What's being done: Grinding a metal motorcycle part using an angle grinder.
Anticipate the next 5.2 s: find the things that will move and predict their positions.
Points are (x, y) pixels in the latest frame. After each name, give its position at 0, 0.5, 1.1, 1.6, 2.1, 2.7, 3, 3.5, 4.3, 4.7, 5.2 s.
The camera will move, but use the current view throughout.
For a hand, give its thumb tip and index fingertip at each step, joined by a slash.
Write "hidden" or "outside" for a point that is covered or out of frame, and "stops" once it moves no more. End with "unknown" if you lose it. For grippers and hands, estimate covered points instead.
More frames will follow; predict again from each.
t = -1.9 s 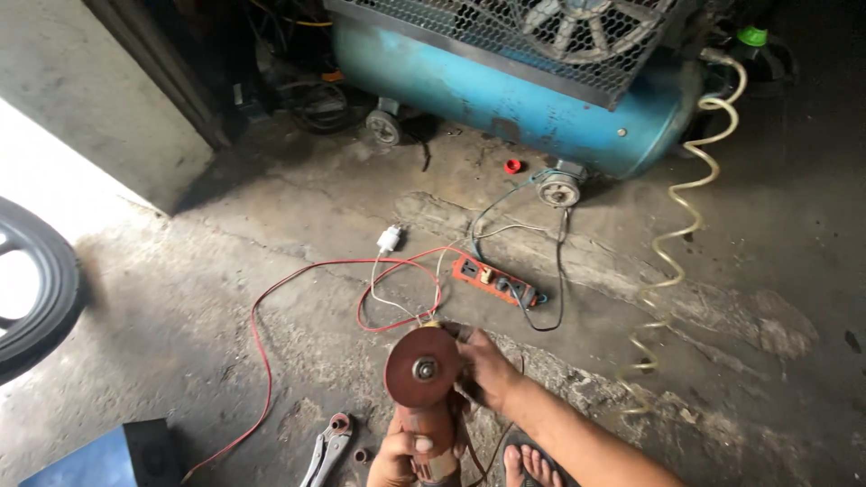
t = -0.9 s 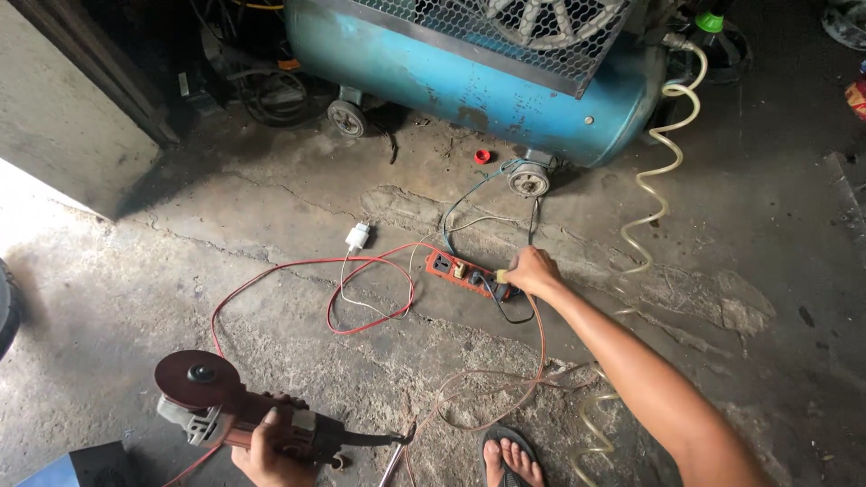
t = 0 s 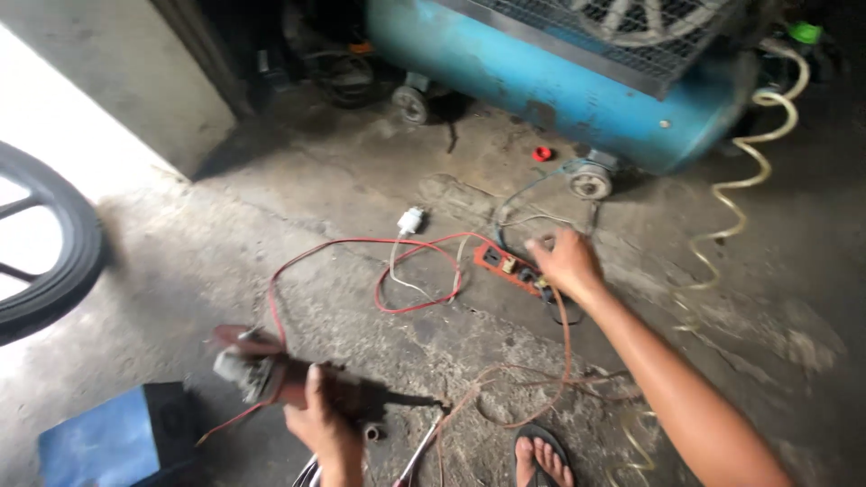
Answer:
red angle grinder: (295, 381) (414, 312) (425, 315) (513, 275) (645, 290) (608, 360) (574, 356) (451, 396) (400, 414) (408, 410) (406, 405)
locking pliers clamping a metal bushing: (337, 432) (337, 432) (337, 432) (337, 432) (345, 425) (342, 433) (348, 427) (357, 425) (351, 427) (355, 421) (355, 421)
red-handled screwdriver: (414, 461) (414, 461) (414, 461) (414, 461) (414, 461) (379, 471) outside stops
left hand: (314, 375)/(314, 369) (396, 382)/(376, 345) (474, 418)/(478, 401) (387, 426)/(383, 410) (327, 470)/(315, 447) outside (310, 485)/(311, 480) (348, 456)/(331, 450) (359, 456)/(340, 448) outside/(447, 467) outside/(449, 469)
right hand: (522, 253)/(538, 251) (409, 346)/(407, 330) (424, 346)/(421, 338) (508, 309)/(505, 284) (633, 330)/(645, 267) (605, 417)/(616, 364) (572, 415)/(579, 362) (456, 434)/(455, 394) (403, 442)/(400, 422) (412, 432)/(408, 411) (405, 431)/(402, 410)

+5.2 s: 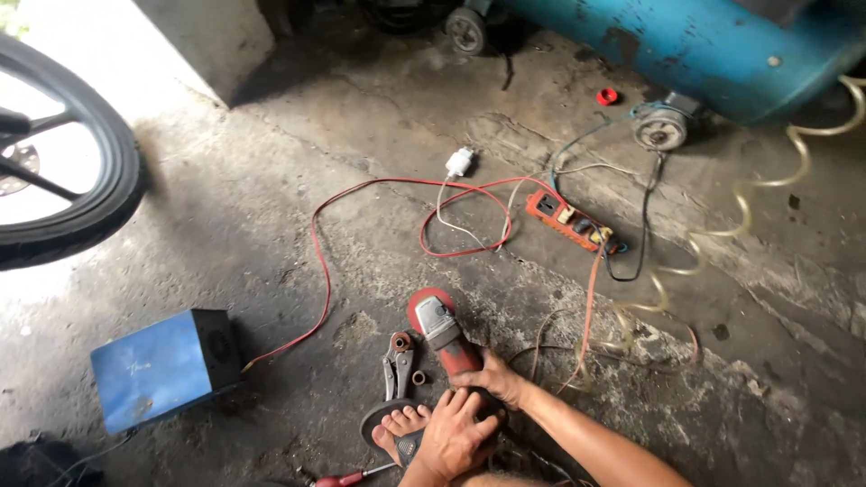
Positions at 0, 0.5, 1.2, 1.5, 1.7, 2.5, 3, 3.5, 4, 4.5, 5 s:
left hand: (495, 446)/(503, 419) (498, 427)/(491, 406) (446, 371)/(450, 368) stops

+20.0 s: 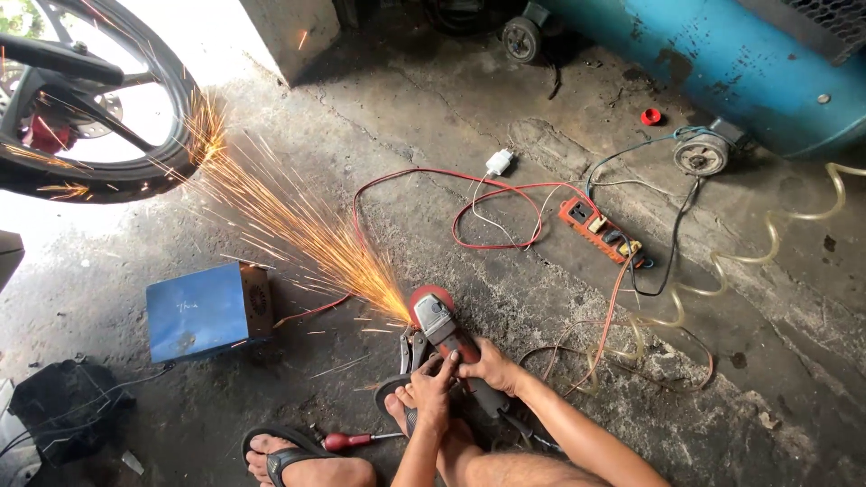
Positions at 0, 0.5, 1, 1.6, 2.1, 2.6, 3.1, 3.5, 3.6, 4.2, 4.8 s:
red angle grinder: (456, 345) (453, 346) (454, 350) (463, 352) (453, 352) (464, 349) (456, 355) (468, 364) (471, 363) (459, 349) (468, 355)
left hand: (452, 355)/(455, 358) (450, 356)/(451, 356) (453, 361)/(455, 359) (457, 364)/(460, 361) (447, 361)/(453, 359) (460, 356)/(462, 365) (453, 367)/(458, 371) (460, 375)/(468, 371) (464, 376)/(473, 369) (450, 362)/(457, 359) (468, 367)/(465, 368)
right hand: (460, 372)/(453, 351) (456, 374)/(450, 352) (459, 379)/(454, 352) (461, 382)/(456, 355) (449, 380)/(444, 359) (463, 372)/(462, 364) (458, 384)/(452, 363) (469, 398)/(460, 366) (472, 398)/(463, 364) (458, 381)/(456, 361) (472, 384)/(466, 366)

